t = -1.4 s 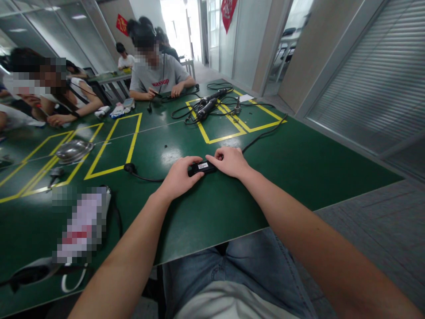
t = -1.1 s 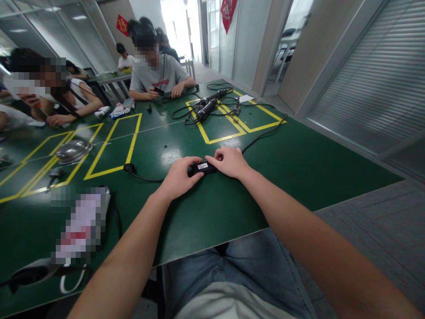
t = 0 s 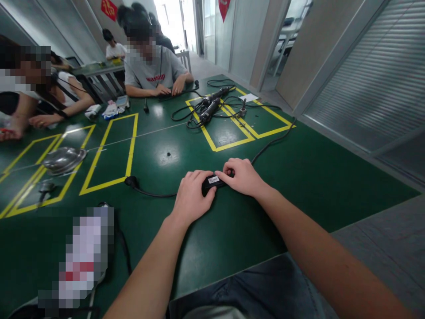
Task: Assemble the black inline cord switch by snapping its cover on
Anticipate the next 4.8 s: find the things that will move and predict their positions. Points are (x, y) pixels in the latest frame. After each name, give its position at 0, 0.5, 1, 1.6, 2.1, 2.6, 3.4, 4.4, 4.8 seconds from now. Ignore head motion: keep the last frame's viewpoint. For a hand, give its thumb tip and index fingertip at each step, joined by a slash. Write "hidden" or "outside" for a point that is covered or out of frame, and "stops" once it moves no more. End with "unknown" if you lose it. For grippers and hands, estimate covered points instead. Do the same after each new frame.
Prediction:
black switch cover with white label: (212, 180) (213, 178) (214, 175) (187, 168) (186, 169) (186, 169) (193, 167) (215, 177) (214, 176)
left hand: (212, 187)/(213, 176) (212, 186)/(213, 173) (216, 184)/(213, 170) (188, 172)/(186, 167) (206, 177)/(198, 184) (198, 176)/(197, 184) (191, 171)/(191, 163) (212, 184)/(217, 174) (211, 183)/(214, 174)
right hand: (214, 172)/(226, 178) (215, 171)/(227, 177) (215, 169)/(226, 176) (221, 165)/(229, 175) (217, 170)/(231, 176) (222, 164)/(233, 175) (221, 162)/(229, 171) (216, 167)/(227, 172) (217, 166)/(225, 173)

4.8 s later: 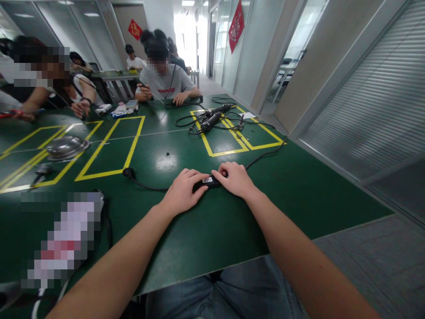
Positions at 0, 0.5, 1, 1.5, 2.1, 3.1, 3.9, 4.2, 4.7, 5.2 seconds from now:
black switch cover with white label: (209, 180) (187, 169) (186, 168) (186, 168) (188, 167) (209, 181) (186, 168) stops
left hand: (204, 186)/(209, 177) (184, 174)/(183, 174) (196, 179)/(190, 188) (194, 177)/(188, 185) (195, 180)/(190, 184) (203, 189)/(209, 178) (183, 174)/(183, 173) (194, 179)/(189, 189) stops
right hand: (212, 171)/(219, 178) (217, 169)/(222, 181) (213, 171)/(224, 182) (216, 170)/(226, 181) (214, 172)/(225, 181) (210, 172)/(222, 179) (218, 170)/(225, 182) stops

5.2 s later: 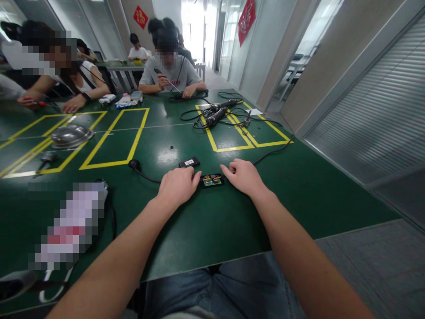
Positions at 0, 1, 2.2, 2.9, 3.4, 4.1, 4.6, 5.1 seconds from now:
black switch cover with white label: (189, 163) (201, 162) (211, 176) (189, 162) (186, 162) (186, 162) (196, 162) (213, 176)
left hand: (198, 174)/(190, 182) (196, 169)/(198, 160) (207, 183)/(210, 173) (188, 167)/(187, 171) (199, 175)/(193, 181) (199, 175)/(193, 180) (194, 170)/(196, 159) (209, 183)/(215, 175)

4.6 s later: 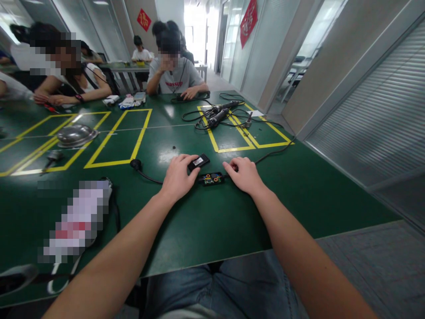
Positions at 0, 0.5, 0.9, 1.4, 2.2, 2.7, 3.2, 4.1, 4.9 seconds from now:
black switch cover with white label: (198, 162) (214, 176) (206, 164) (192, 162) (189, 163) (189, 163) (190, 163) (213, 176) (213, 173)
left hand: (195, 170)/(198, 159) (210, 183)/(217, 175) (202, 172)/(206, 162) (197, 168)/(193, 177) (201, 173)/(193, 184) (202, 174)/(193, 183) (194, 169)/(191, 161) (209, 184)/(215, 173) (210, 180)/(214, 170)

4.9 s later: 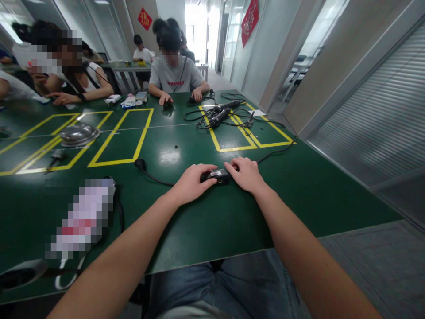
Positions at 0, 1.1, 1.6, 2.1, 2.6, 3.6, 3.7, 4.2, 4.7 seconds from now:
black switch cover with white label: (215, 173) (194, 164) (194, 164) (194, 164) (194, 164) (215, 176) (215, 176) (203, 159) (196, 164)
left hand: (212, 179)/(216, 169) (204, 175)/(199, 182) (204, 171)/(199, 178) (205, 174)/(198, 181) (195, 168)/(195, 160) (213, 185)/(218, 175) (213, 185)/(218, 176) (200, 167)/(200, 164) (197, 167)/(195, 172)

